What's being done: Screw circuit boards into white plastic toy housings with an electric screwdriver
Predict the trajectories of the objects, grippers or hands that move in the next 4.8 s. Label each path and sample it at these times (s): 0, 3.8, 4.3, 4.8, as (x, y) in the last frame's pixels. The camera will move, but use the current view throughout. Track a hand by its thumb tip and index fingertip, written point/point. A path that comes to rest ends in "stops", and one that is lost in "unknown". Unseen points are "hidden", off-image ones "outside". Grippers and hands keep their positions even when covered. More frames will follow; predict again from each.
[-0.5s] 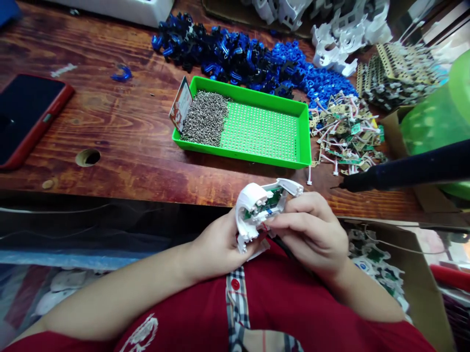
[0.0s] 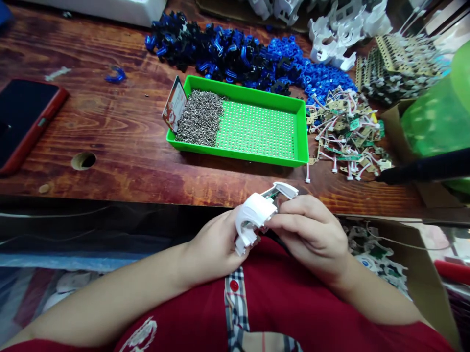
white plastic toy housing: (257, 215) (247, 228) (234, 234) (242, 216)
large green circuit board: (270, 197) (398, 218) (263, 206) (250, 193)
left hand: (251, 241)/(260, 224) (242, 174)/(249, 166) (240, 234)/(244, 180) (250, 220)/(242, 175)
right hand: (277, 227)/(267, 226) (358, 249)/(374, 222) (273, 236)/(270, 226) (266, 213)/(260, 202)

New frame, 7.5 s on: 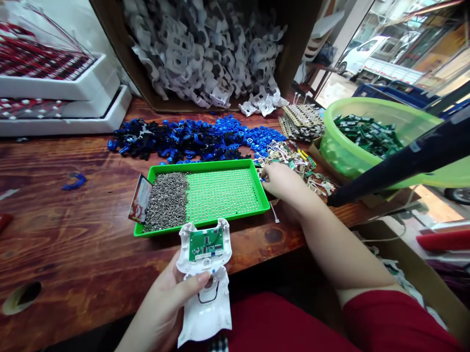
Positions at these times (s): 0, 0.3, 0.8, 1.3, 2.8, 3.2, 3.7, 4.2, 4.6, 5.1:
white plastic toy housing: (206, 279) (214, 279) (215, 273) (219, 274) (219, 265) (221, 267) (221, 267) (214, 264) (225, 282) (211, 274)
large green circuit board: (206, 244) (214, 245) (213, 244) (216, 244) (215, 238) (217, 239) (216, 240) (208, 236) (220, 246) (205, 242)
small blue plastic button: hidden (260, 208) (223, 290) (222, 287) (219, 275) (223, 275) (223, 277) (219, 272) (228, 296) (217, 286)
small circuit board with wire: hidden hidden hidden hidden (270, 217) (275, 218) (280, 219) (280, 217) (266, 265) (250, 265)
left hand: (215, 268)/(208, 242) (223, 272)/(216, 247) (234, 302)/(216, 248) (236, 286)/(220, 248) (228, 278)/(221, 255) (236, 278)/(226, 255) (240, 279)/(226, 255) (232, 272)/(222, 255) (244, 295)/(242, 275) (234, 287)/(225, 268)
right hand: (263, 181)/(264, 178) (262, 218)/(257, 205) (229, 297)/(219, 286) (242, 306)/(225, 293) (281, 239)/(274, 227) (273, 212)/(270, 206) (284, 233)/(282, 218) (287, 230)/(284, 221) (281, 270)/(273, 259) (259, 273)/(255, 256)

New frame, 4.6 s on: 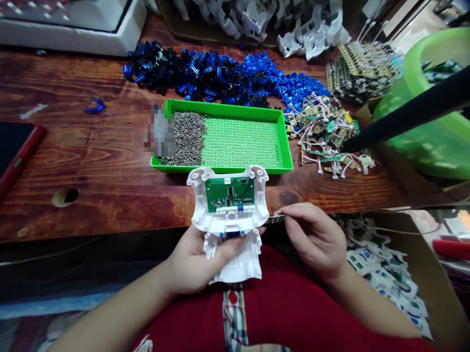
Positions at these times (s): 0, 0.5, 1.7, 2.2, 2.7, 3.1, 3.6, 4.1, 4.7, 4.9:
white plastic toy housing: (231, 223) (218, 215) (208, 201) (241, 155) (236, 153) stops
large green circuit board: (230, 193) (215, 187) (205, 175) (236, 141) stops
small blue plastic button: (232, 235) (222, 225) (211, 210) (239, 162) stops
small circuit board with wire: (275, 218) (258, 215) (272, 202) (294, 175) (285, 179) (288, 176) (295, 175) (276, 208) (277, 204) (268, 214)
left hand: (249, 237)/(248, 221) (239, 229)/(232, 212) (228, 209)/(215, 186) (245, 153)/(254, 158) (221, 144)/(217, 126) (262, 94)/(261, 87) (276, 66)/(271, 56) (270, 237)/(259, 229) (259, 233)/(259, 227) (258, 234)/(257, 227)
right hand: (289, 227)/(286, 213) (266, 224)/(265, 207) (283, 211)/(283, 201) (302, 182)/(306, 171) (296, 187)/(294, 176) (296, 185)/(296, 174) (302, 184)/(304, 169) (285, 221)/(288, 205) (280, 219)/(285, 204) (276, 227)/(278, 212)

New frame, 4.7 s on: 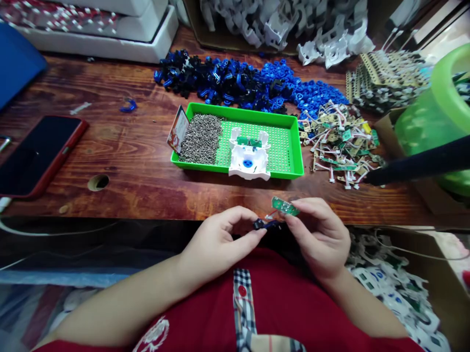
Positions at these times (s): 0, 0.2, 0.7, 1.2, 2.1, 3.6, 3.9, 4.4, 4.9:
small blue plastic button: (248, 163) (248, 163) (248, 163) (248, 163) (248, 163) (248, 163) (248, 163) (245, 162) (245, 178)
small circuit board with wire: (285, 206) (275, 215) (267, 222) (267, 220) (269, 231) (255, 208) (319, 161) (252, 130) (251, 163)
black and blue plastic bracket: (267, 225) (264, 224) (259, 225) (258, 222) (263, 233) (255, 220) (309, 170) (251, 140) (251, 174)
left hand: (265, 233)/(265, 227) (263, 233)/(264, 228) (263, 231)/(262, 229) (262, 229)/(268, 225) (257, 241)/(270, 222) (256, 212)/(254, 215) (233, 197)/(233, 197) (245, 168)/(235, 157) (254, 188)/(255, 156)
right hand: (287, 222)/(293, 206) (282, 229)/(286, 214) (279, 234)/(274, 219) (277, 232)/(273, 220) (280, 241)/(272, 234) (258, 232)/(262, 209) (303, 190)/(328, 156) (256, 147)/(258, 127) (261, 187)/(258, 161)

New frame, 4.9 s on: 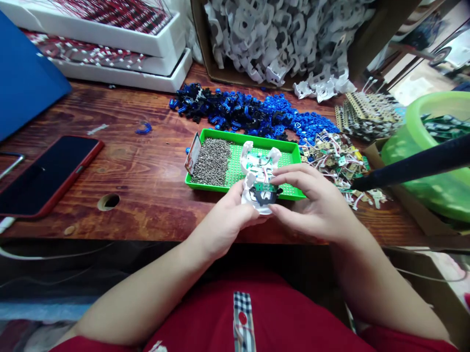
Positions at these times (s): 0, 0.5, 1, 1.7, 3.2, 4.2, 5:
white plastic toy housing: (258, 178) (263, 207) (262, 210) (259, 213) (260, 211) (241, 216) (241, 229)
large green circuit board: (259, 160) (263, 182) (263, 188) (259, 190) (259, 192) (240, 203) (236, 221)
small blue plastic button: (258, 200) (259, 216) (257, 222) hidden hidden hidden hidden
small circuit board with wire: (265, 187) (282, 189) (272, 210) (261, 225) (258, 226) (250, 240) (255, 248)
black and blue plastic bracket: (265, 197) (281, 203) (271, 222) (261, 237) (259, 232) hidden hidden
left hand: (270, 211)/(268, 181) (265, 255)/(266, 212) (264, 260)/(262, 207) (268, 262)/(258, 208) (256, 233)/(262, 211) (248, 245)/(252, 221) (256, 257)/(266, 241)
right hand: (275, 210)/(272, 186) (286, 220)/(296, 188) (280, 237)/(280, 208) (277, 248)/(269, 222) (272, 233)/(271, 230) (273, 254)/(275, 238) (277, 251)/(275, 243)

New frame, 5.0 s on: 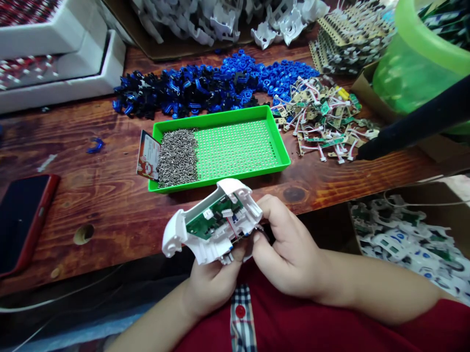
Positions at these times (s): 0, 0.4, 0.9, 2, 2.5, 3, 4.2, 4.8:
white plastic toy housing: (219, 225) (220, 207) (221, 209) (224, 214) (220, 217) (213, 215) (226, 209) (227, 207)
large green circuit board: (213, 218) (212, 187) (212, 190) (214, 192) (213, 195) (202, 194) (220, 190) (223, 188)
small circuit board with wire: (239, 241) (229, 221) (226, 221) (228, 225) (222, 236) (221, 230) (232, 228) (230, 226)
black and blue plastic bracket: hidden (230, 230) (228, 228) (230, 235) (223, 246) (220, 240) (234, 234) (232, 230)
left hand: (247, 246)/(253, 227) (241, 228)/(242, 205) (235, 227)/(236, 208) (240, 245)/(233, 202) (237, 271)/(229, 207) (230, 247)/(216, 201) (235, 234)/(229, 204) (234, 229)/(231, 203)
right hand: (260, 238)/(254, 232) (255, 239)/(254, 202) (249, 262)/(243, 220) (264, 240)/(246, 231) (234, 256)/(246, 255) (241, 257)/(232, 244) (246, 229)/(249, 220) (244, 227)/(247, 221)

